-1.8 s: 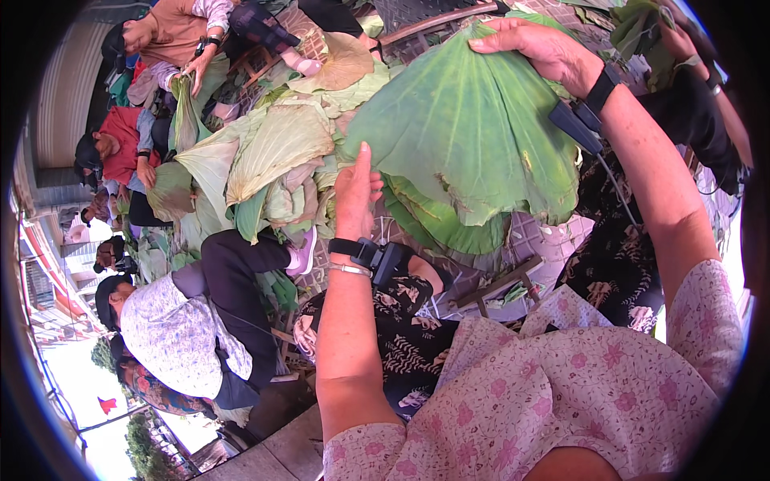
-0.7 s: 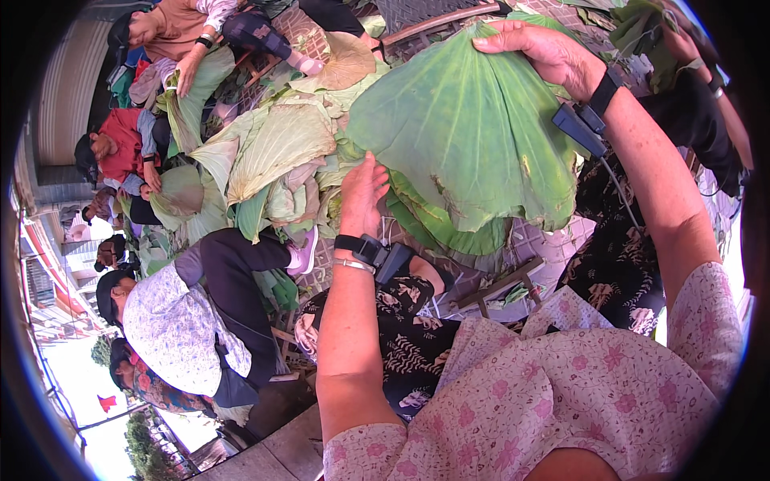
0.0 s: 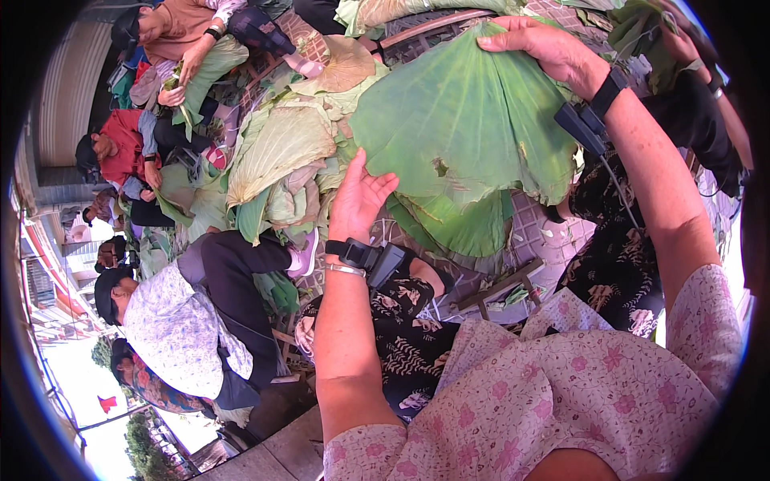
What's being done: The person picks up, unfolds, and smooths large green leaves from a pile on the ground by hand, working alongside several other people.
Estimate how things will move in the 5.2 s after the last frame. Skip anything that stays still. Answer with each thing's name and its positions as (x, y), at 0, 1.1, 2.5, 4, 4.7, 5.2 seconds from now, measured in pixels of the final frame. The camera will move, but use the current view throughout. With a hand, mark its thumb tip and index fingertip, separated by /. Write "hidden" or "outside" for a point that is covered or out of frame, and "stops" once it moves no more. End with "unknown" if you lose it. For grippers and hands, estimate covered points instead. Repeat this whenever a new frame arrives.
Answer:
large green lotus leaf with torn edge and pale underside: (460, 118) (465, 109) (476, 91) (417, 155) (408, 154) (472, 128)
left hand: (367, 154)/(373, 156) (402, 154)/(417, 165) (403, 163)/(401, 143) (393, 154)/(395, 147) (374, 161)/(371, 147) (445, 186)/(440, 162)
right hand: (482, 43)/(465, 41) (484, 20)/(476, 31) (489, 14)/(487, 12) (458, 187)/(443, 166) (450, 178)/(455, 157) (458, 141)/(456, 144)

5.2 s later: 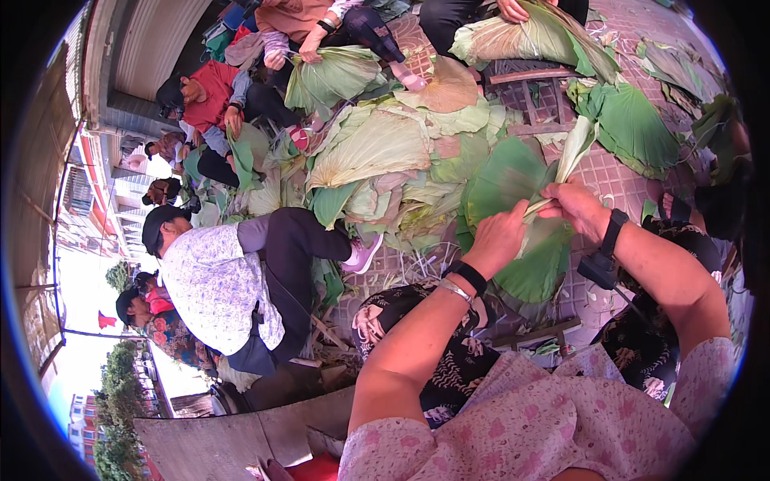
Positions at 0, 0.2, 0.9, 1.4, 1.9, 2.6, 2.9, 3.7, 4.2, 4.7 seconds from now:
large green lotus leaf with torn edge and pale underside: (556, 180) (530, 173) (344, 125) (364, 145) (381, 133) stops
large green lotus leaf with greyish centre: (517, 204) (517, 204) (517, 204) (517, 204) (517, 204) (517, 204) (514, 196) (531, 135) (563, 155) (562, 162)
left hand: (523, 226)/(523, 203) (505, 196)/(499, 181) (319, 164)/(317, 161) (309, 163)/(305, 170) (381, 158)/(379, 158) (496, 162)/(494, 160) (481, 157)/(483, 156) (502, 146)/(501, 156) (505, 174)/(514, 163) (479, 177)/(490, 167)
right hand: (543, 189)/(540, 191) (535, 166)/(535, 164) (538, 232)/(533, 223) (544, 252)/(541, 241) (544, 273)/(546, 260) (574, 214)/(575, 215) (558, 215)/(559, 213) (535, 160)/(537, 155) (562, 133)/(555, 106) (581, 117)/(580, 115)

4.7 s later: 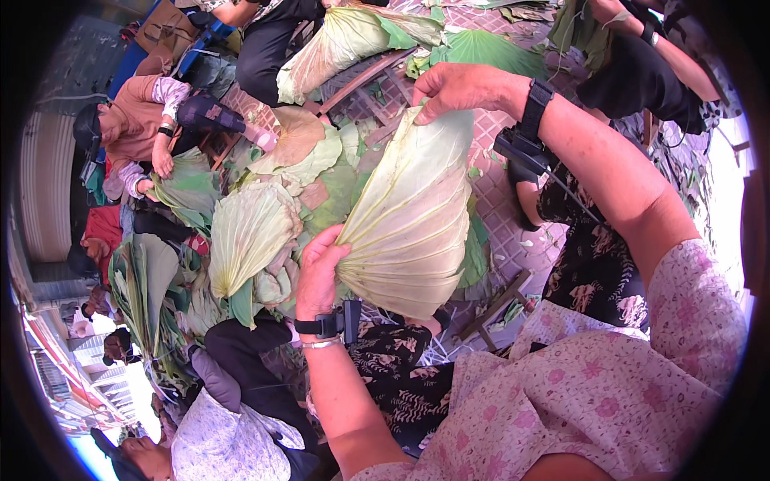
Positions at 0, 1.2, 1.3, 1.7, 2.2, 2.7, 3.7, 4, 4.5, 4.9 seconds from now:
large green lotus leaf with greyish centre: (411, 216) (403, 222) (401, 218) (383, 206) (364, 199) (363, 192) (367, 179) (370, 183) (384, 182) (376, 185)
left hand: (347, 246)/(354, 227) (344, 208)/(350, 210) (331, 207)/(338, 210) (289, 219)/(295, 215) (266, 235)/(270, 226) (259, 241)/(271, 227) (362, 201)/(351, 191) (336, 197)/(340, 185) (369, 208)/(367, 191) (330, 205)/(343, 195)
right hand: (421, 122)/(419, 117) (403, 193)/(400, 185) (407, 189)/(402, 180) (395, 163)/(401, 163) (390, 141)/(396, 143) (385, 117)/(378, 122) (392, 75)/(386, 79) (375, 103)/(375, 63) (378, 133)/(389, 127) (375, 130)/(391, 128)

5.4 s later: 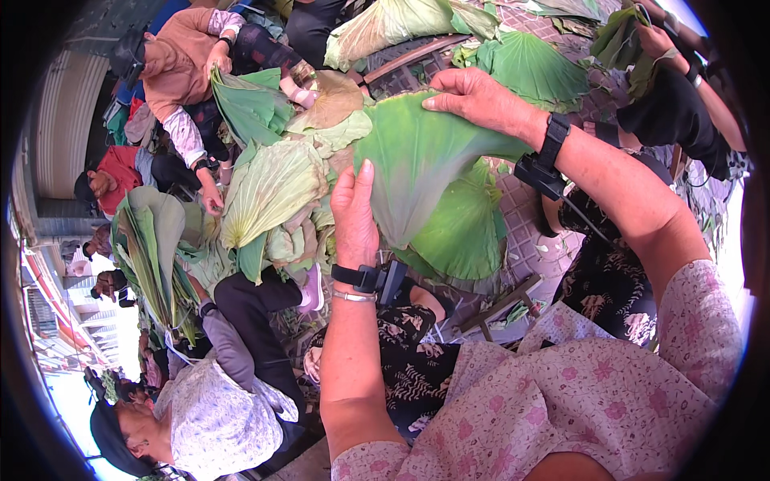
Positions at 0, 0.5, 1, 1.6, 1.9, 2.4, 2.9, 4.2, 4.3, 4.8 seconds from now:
large green lotus leaf with greyish centre: (415, 154) (422, 161) (424, 163) (434, 170) (435, 171) (436, 174) (433, 174) (426, 175) stops
left hand: (361, 163)/(375, 158) (366, 169)/(382, 170) (373, 170)/(387, 178) (380, 173)/(395, 175) (381, 175)/(395, 178) (389, 177)/(401, 180) (380, 175)/(394, 179) (375, 176)/(388, 186) stops
right hand: (425, 103)/(438, 109) (428, 100)/(423, 105) (439, 87)/(436, 94) (437, 86)/(437, 97) (430, 111)/(437, 121) (426, 116)/(427, 128) (436, 100)/(439, 111) (440, 104)/(445, 113) (441, 110)/(445, 118) (442, 112)/(451, 120)

